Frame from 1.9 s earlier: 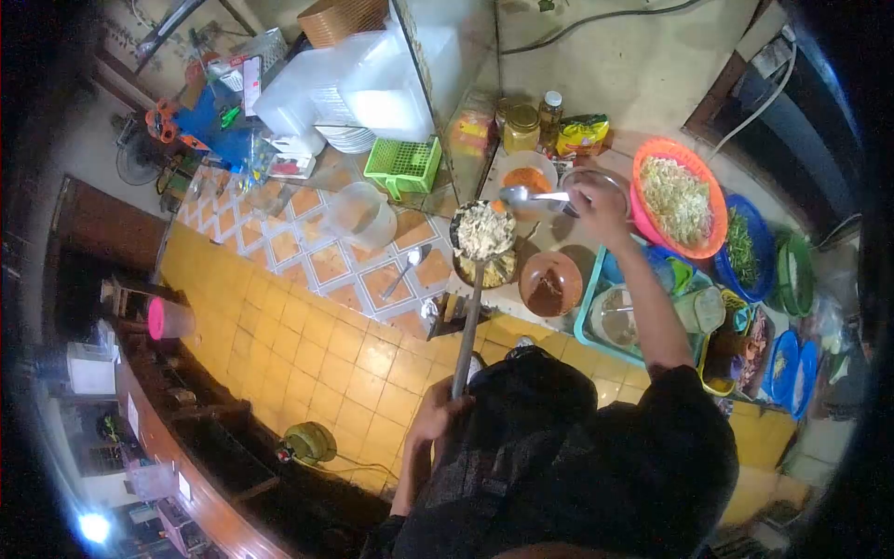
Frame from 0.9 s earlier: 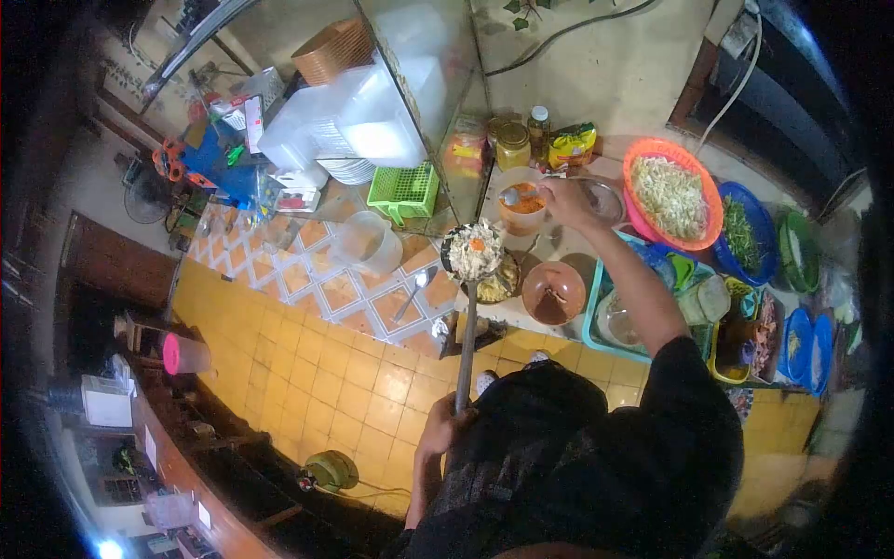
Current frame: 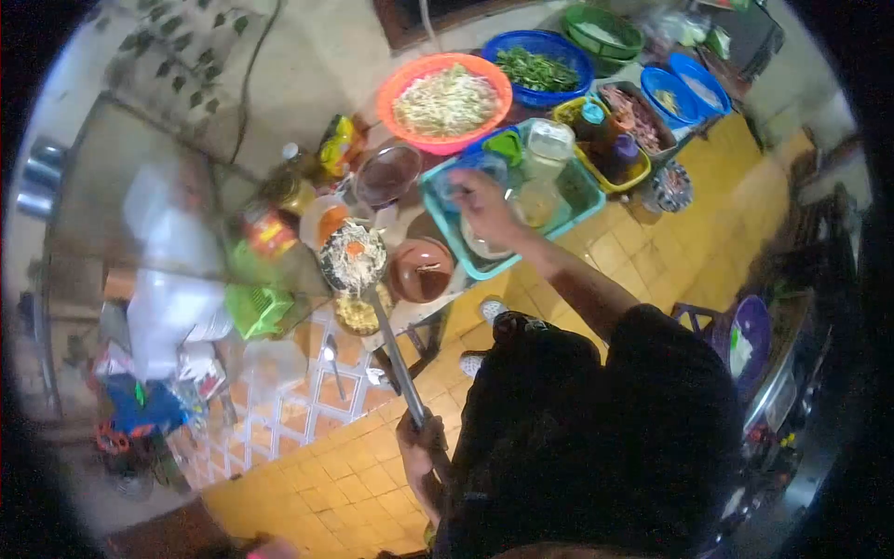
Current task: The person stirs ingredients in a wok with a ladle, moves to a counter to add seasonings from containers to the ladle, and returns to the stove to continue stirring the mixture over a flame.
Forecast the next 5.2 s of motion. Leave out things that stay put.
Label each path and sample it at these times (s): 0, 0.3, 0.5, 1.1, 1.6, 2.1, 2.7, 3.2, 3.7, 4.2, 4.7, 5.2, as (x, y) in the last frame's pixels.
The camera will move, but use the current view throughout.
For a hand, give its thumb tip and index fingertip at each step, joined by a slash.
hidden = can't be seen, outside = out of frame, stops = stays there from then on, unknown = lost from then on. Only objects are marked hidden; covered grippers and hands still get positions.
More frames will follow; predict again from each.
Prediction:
long-handled metal ladle: (380, 314) (433, 255) (499, 205) (578, 164) (599, 174) (585, 193) (593, 195) (606, 190) (582, 167) (575, 392) outside outside
small metal spoon: (460, 196) (491, 218) (491, 218) (491, 218) (491, 218) (491, 218) (491, 218) (491, 218) (491, 218) (491, 218) hidden hidden
sauce bottle with purple cap: (622, 155) (622, 155) (617, 151) (629, 98) (629, 146) (621, 153) (621, 153) (621, 153) (621, 153) (621, 153) hidden hidden
sauce bottle with orange cap: (605, 136) (605, 136) (605, 136) (605, 136) (605, 136) (605, 136) (611, 80) (610, 94) (590, 91) hidden hidden hidden
left hand: (431, 422)/(426, 424) (464, 393)/(456, 392) (519, 354)/(509, 349) (606, 278)/(588, 279) (633, 289)/(620, 288) (626, 318)/(617, 303) (629, 312)/(620, 299) (637, 296)/(623, 287) (634, 274)/(618, 264) (659, 412)/(641, 407) (671, 540)/(670, 535) (718, 532)/(715, 527)
right hand: (458, 200)/(454, 179) (619, 163)/(643, 147) (602, 159)/(618, 135) (624, 98)/(605, 80) (628, 154)/(633, 129) (633, 117)/(624, 115) (632, 103)/(616, 62) (626, 113)/(598, 107) (619, 106)/(593, 77) (638, 130)/(621, 124) (669, 519)/(659, 516) (677, 553)/(676, 558)

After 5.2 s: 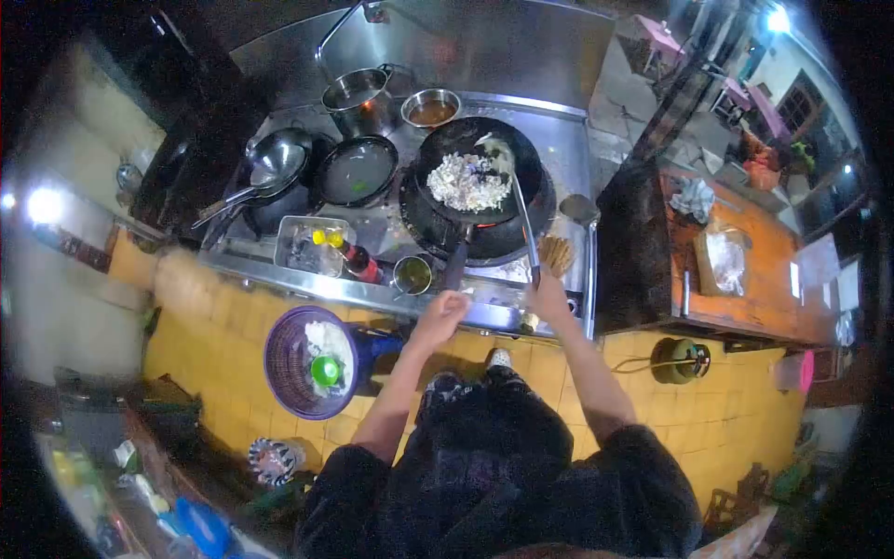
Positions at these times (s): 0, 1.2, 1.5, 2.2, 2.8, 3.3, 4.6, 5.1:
long-handled metal ladle: (520, 203) (483, 213) (498, 222) (514, 189) (499, 214) (511, 193) (488, 209) (499, 203)
black wok with handle: (478, 172) (478, 199) (474, 206) (478, 175) (475, 210) (477, 202) (474, 215) (477, 193)
left hand: (470, 304)/(469, 301) (478, 256)/(477, 262) (493, 278)/(489, 287) (473, 264)/(471, 268) (499, 288)/(497, 295) (488, 279)/(488, 289) (497, 282)/(495, 291) (476, 270)/(473, 280)
right hand: (536, 285)/(540, 269) (558, 273)/(549, 248) (566, 292)/(561, 266) (542, 232)/(547, 231) (585, 276)/(568, 248) (555, 244)/(552, 233) (579, 270)/(560, 246) (543, 255)/(544, 249)

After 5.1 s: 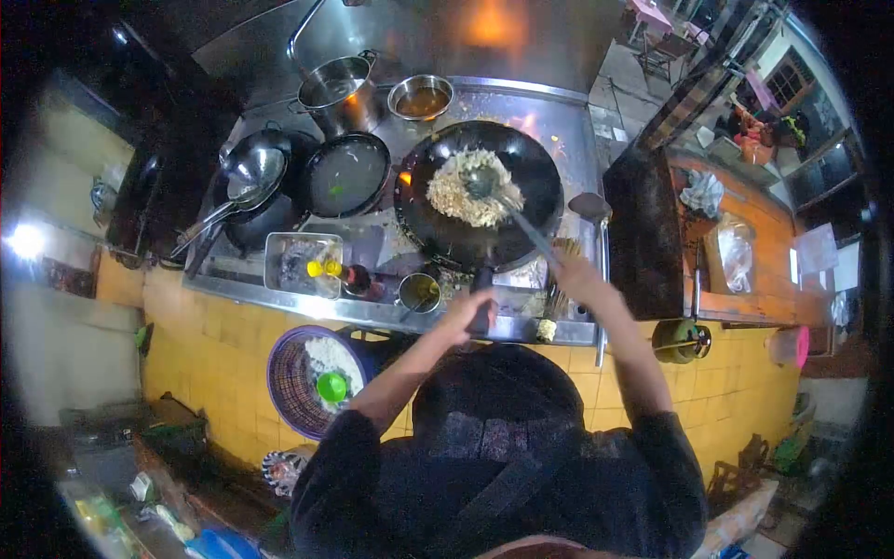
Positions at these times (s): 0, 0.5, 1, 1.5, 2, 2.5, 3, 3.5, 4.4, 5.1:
long-handled metal ladle: (514, 214) (515, 205) (503, 228) (535, 227) (514, 203) (504, 222) (521, 234) (545, 202) (523, 230) (531, 229)
black wok with handle: (481, 193) (476, 169) (479, 208) (485, 205) (483, 172) (478, 184) (496, 217) (487, 190) (495, 210) (493, 213)
left hand: (494, 291)/(491, 302) (490, 274)/(485, 276) (502, 263)/(503, 276) (504, 293)/(507, 305) (491, 272)/(487, 274) (501, 265)/(503, 274) (525, 311)/(527, 325) (495, 291)/(494, 295) (522, 270)/(518, 284) (524, 316)/(523, 325)
right hand: (564, 271)/(563, 263) (554, 247)/(557, 237) (604, 284)/(582, 255) (603, 301)/(589, 267) (555, 268)/(552, 242) (565, 274)/(554, 245) (586, 302)/(578, 271) (598, 291)/(598, 256) (591, 287)/(580, 259) (585, 295)/(582, 270)

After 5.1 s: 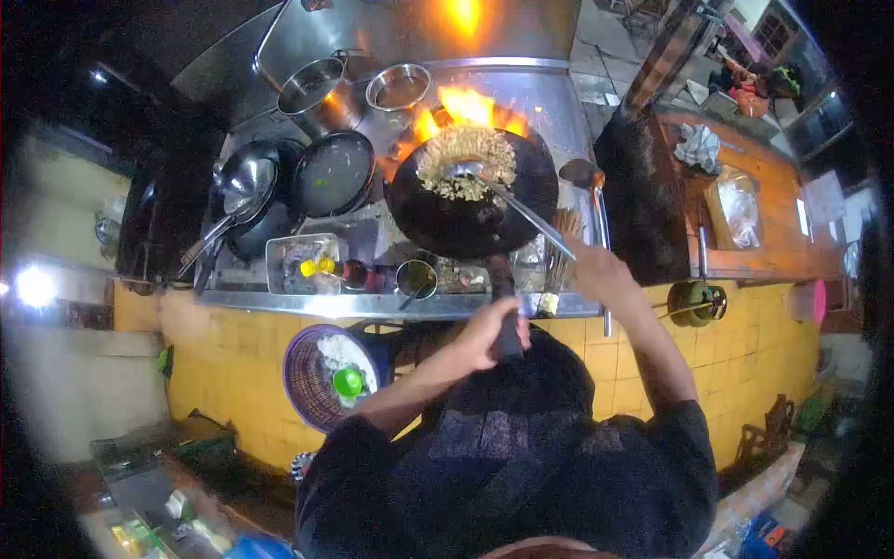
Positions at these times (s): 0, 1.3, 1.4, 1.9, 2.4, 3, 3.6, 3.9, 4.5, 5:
long-handled metal ladle: (514, 203) (515, 170) (499, 171) (490, 182) (494, 202) (512, 217) (516, 176) (519, 167) (496, 216) (526, 185)
black wok with handle: (471, 191) (466, 167) (466, 153) (463, 150) (462, 173) (469, 181) (460, 151) (458, 152) (461, 179) (470, 196)
left hand: (515, 292)/(515, 302) (485, 272)/(484, 276) (482, 261)/(479, 263) (478, 262)/(476, 264) (499, 247)/(499, 257) (490, 263)/(490, 285) (480, 254)/(480, 260) (483, 251)/(482, 259) (490, 264)/(490, 276) (507, 305)/(506, 322)
right hand: (578, 264)/(573, 239) (580, 253)/(578, 211) (555, 247)/(553, 213) (527, 246)/(533, 223) (564, 251)/(550, 221) (587, 275)/(578, 244) (545, 220)/(547, 211) (551, 209)/(553, 206) (594, 263)/(572, 232) (597, 244)/(582, 223)

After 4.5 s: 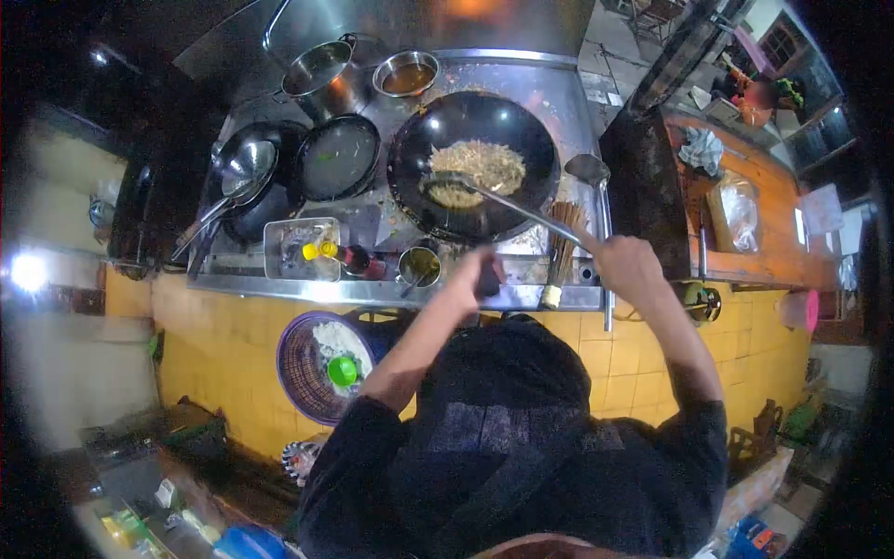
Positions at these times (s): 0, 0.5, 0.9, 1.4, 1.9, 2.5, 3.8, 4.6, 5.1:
long-handled metal ladle: (508, 204) (539, 176) (533, 166) (492, 175) (508, 198) (523, 143) (514, 203) (521, 221) (513, 220)
black wok with handle: (474, 166) (483, 183) (471, 144) (465, 144) (478, 180) (477, 163) (484, 172) (479, 176) (477, 166)
left hand: (500, 253)/(498, 265) (516, 294)/(514, 311) (489, 241)/(489, 247) (498, 234)/(498, 246) (514, 275)/(518, 290) (491, 254)/(490, 265) (525, 277)/(525, 292) (507, 281)/(505, 293) (491, 258)/(490, 270)
right hand: (604, 255)/(583, 225) (606, 238)/(592, 216) (565, 209)/(567, 205) (535, 212)/(532, 200) (599, 251)/(580, 222) (595, 231)/(586, 197) (583, 263)/(571, 227) (590, 283)/(573, 244) (566, 293)/(557, 255)

